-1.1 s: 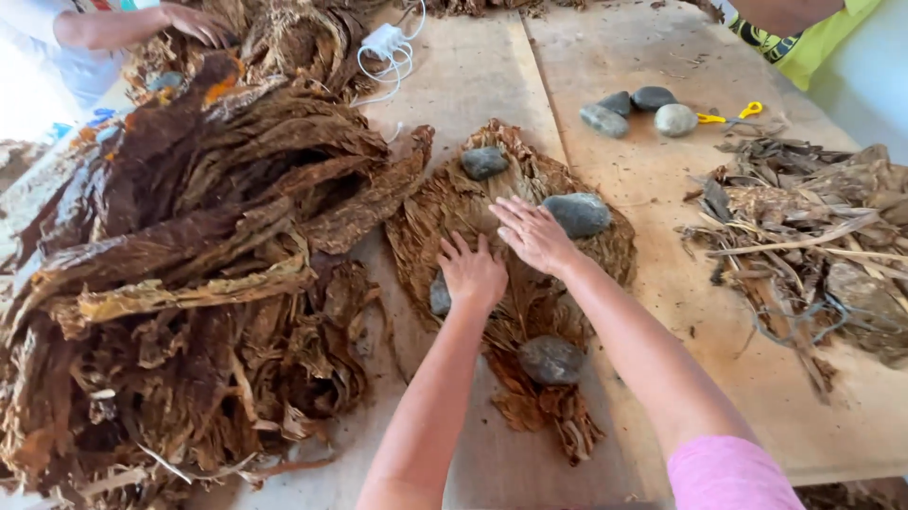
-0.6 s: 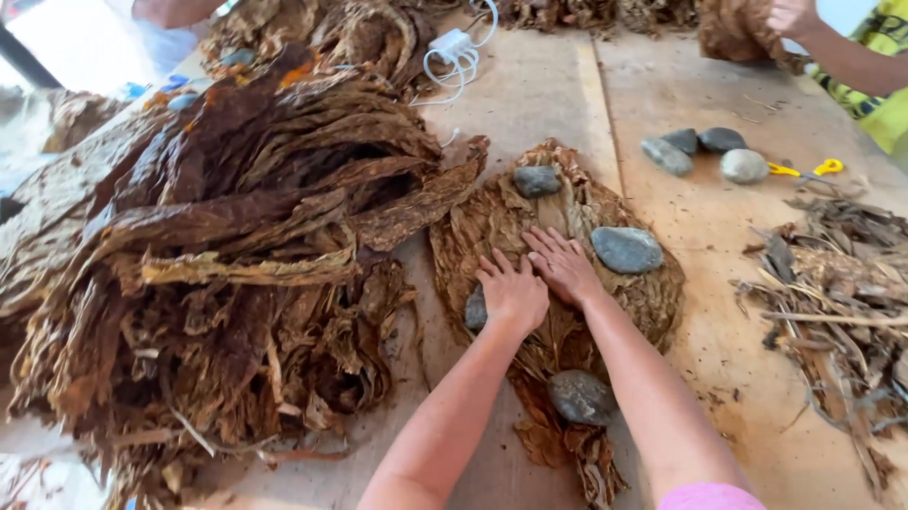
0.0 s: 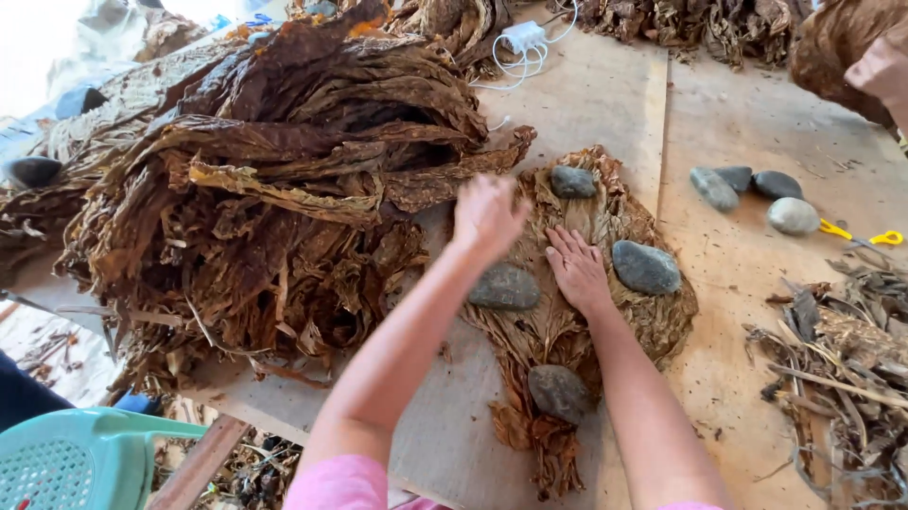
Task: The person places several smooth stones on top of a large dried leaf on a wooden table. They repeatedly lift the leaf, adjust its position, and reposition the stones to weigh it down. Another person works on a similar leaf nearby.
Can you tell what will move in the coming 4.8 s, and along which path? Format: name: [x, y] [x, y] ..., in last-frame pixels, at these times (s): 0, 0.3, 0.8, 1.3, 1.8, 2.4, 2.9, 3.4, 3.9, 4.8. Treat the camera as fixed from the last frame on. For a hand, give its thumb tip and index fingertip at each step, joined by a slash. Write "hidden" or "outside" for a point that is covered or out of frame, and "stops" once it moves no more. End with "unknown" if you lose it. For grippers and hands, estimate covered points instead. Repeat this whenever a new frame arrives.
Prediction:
long dark reddish-brown dried leaf: [437, 181] [437, 181] [437, 181] [437, 181] [478, 172] [484, 166] [445, 190] [445, 190] [445, 190] [410, 113]
narrow yellowish-brown dried leaf: [284, 195] [284, 195] [284, 195] [284, 195] [284, 195] [284, 195] [280, 183] [241, 122] [205, 67] [205, 67]
left hand: [525, 202]/[511, 189] [346, 81]/[340, 65] [276, 78]/[260, 38] [393, 112]/[395, 82] [444, 181]/[440, 175] [468, 130]/[463, 110] [327, 202]/[341, 190] unknown

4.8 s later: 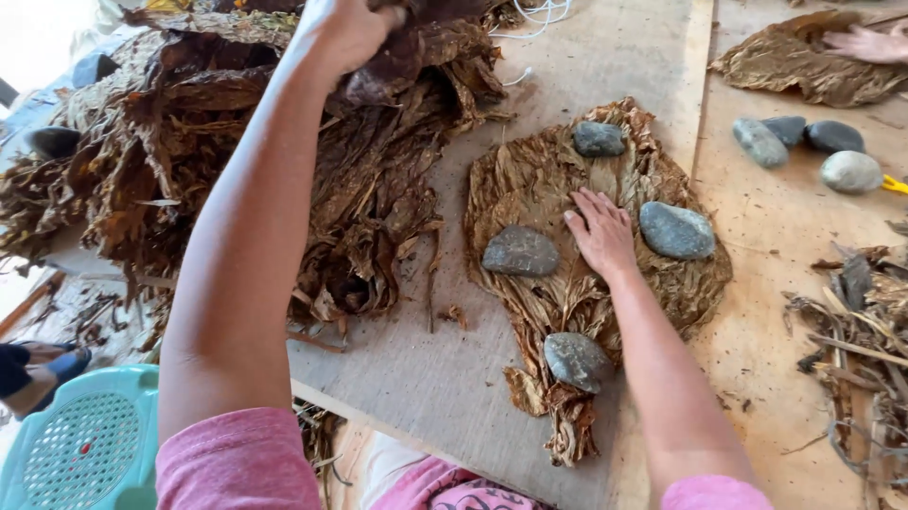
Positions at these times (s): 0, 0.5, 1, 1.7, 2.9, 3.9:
long dark reddish-brown dried leaf: [411, 57] [486, 73] [488, 58] [617, 131] [623, 172] [620, 185]
left hand: [407, 29]/[407, 23] [489, 14]/[474, 23] unknown
right hand: [568, 211]/[573, 191] [348, 178]/[358, 123] [502, 84]/[482, 93] [696, 226]/[714, 197] [768, 196]/[785, 211] outside

